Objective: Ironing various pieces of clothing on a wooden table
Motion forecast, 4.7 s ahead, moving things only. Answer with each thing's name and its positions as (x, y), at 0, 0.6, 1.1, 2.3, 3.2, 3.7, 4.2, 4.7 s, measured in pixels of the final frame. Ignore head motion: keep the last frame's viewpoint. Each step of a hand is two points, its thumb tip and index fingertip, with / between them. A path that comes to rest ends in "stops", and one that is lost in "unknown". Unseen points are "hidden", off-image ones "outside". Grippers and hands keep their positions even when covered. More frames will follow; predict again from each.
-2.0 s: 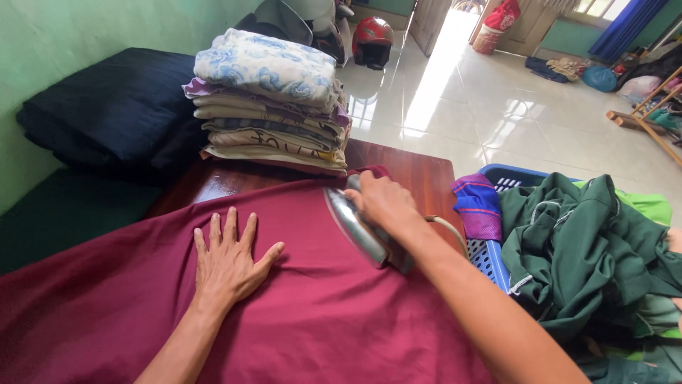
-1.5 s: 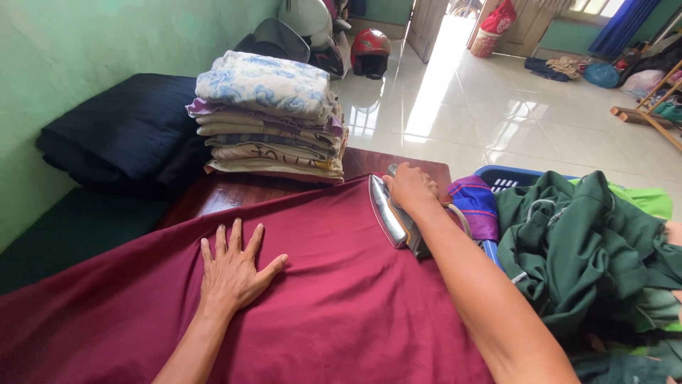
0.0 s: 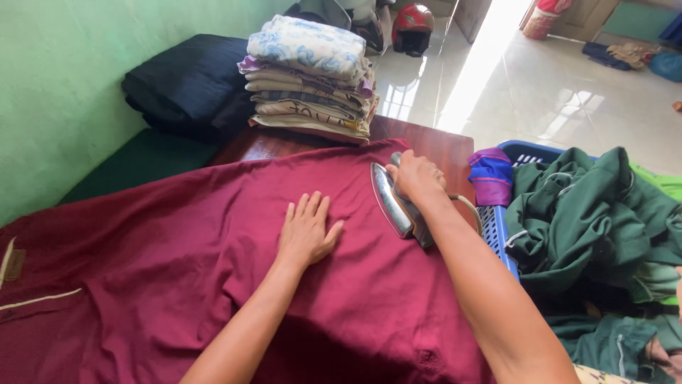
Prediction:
silver and grey clothes iron: (401, 203) (427, 230) (420, 203) (414, 180) (450, 220) (390, 246) (428, 262) (440, 237)
left hand: (340, 220)/(326, 193) (335, 224)/(314, 189) (337, 222)/(315, 186) (381, 167)/(377, 144) (363, 211)/(356, 181) (350, 223)/(339, 195) (352, 225)/(339, 195) (339, 223)/(334, 199)
right hand: (388, 166)/(410, 162) (411, 190)/(435, 190) (409, 165)/(434, 164) (404, 145)/(426, 145) (442, 178)/(464, 176) (376, 206)/(402, 204) (415, 223)/(444, 222) (428, 197)/(455, 194)

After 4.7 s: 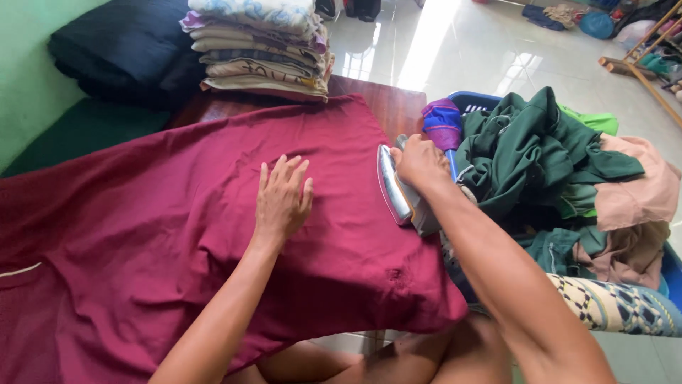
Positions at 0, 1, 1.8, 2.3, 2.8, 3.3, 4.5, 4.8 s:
silver and grey clothes iron: (405, 188) (389, 193) (383, 197) (376, 163) (368, 135) (364, 127) (274, 161) (281, 148)
left hand: (309, 184)/(301, 162) (299, 201)/(284, 174) (332, 159)/(314, 139) (328, 151)/(306, 126) (329, 133)/(311, 114) (328, 135)/(305, 114) (217, 148)/(199, 128) (218, 148)/(201, 127)
right hand: (391, 152)/(415, 147) (374, 156)/(398, 153) (368, 160)/(393, 158) (364, 126)/(387, 125) (357, 102)/(379, 101) (354, 94)/(376, 90) (248, 137)/(270, 125) (257, 118)/(281, 111)

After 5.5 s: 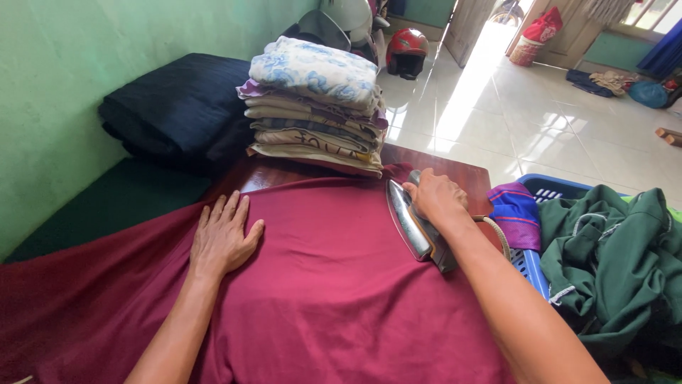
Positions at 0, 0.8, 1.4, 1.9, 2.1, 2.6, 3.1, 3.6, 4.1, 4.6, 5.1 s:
silver and grey clothes iron: (419, 222) (470, 282) (377, 312) (446, 267) (449, 248) (513, 259) (541, 207) (525, 213) stops
maroon shirt with cream trim: (261, 293) (261, 293) (261, 293) (261, 293) (261, 293) (261, 293) (261, 293) (254, 312) (248, 315) (251, 341) (232, 333)
left hand: (262, 224)/(244, 196) (271, 236)/(252, 208) (293, 298)/(265, 261) (298, 296)/(270, 259) (297, 293)/(269, 256) (291, 288)/(267, 252) (269, 230)/(262, 200) (272, 219)/(262, 203) (280, 190)/(266, 179) (336, 229)/(337, 222) (203, 255)/(215, 245)
right hand: (404, 182)/(429, 183) (443, 227)/(467, 223) (348, 261)/(372, 245) (415, 220)/(439, 214) (422, 204)/(445, 202) (483, 215)/(495, 207) (528, 204)/(542, 203) (511, 241)/(543, 245) (400, 302)/(408, 270) (357, 240)/(326, 197) (458, 277)/(446, 271)

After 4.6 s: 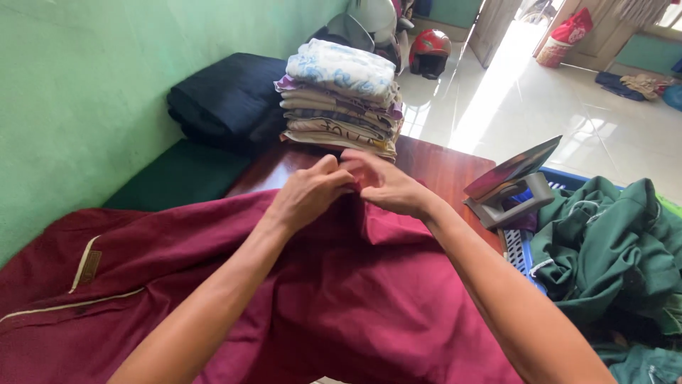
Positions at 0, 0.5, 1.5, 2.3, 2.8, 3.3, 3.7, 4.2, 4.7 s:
maroon shirt with cream trim: (272, 293) (254, 303) (265, 294) (306, 256) (311, 270) (283, 277) (290, 278) (291, 264) (312, 248)
left hand: (347, 186)/(348, 180) (240, 200)/(250, 194) (241, 205)/(226, 194) (265, 191)/(253, 180) (250, 229)/(240, 198) (201, 221)/(201, 207) (211, 214)/(212, 202) (282, 213)/(264, 188) (323, 198)/(307, 171)
right hand: (363, 196)/(340, 160) (450, 235)/(440, 230) (433, 215)/(430, 204) (410, 184)/(412, 169) (433, 225)/(439, 203) (402, 230)/(406, 204) (378, 245)/(384, 211) (392, 199)/(391, 184) (395, 191)/(406, 171)

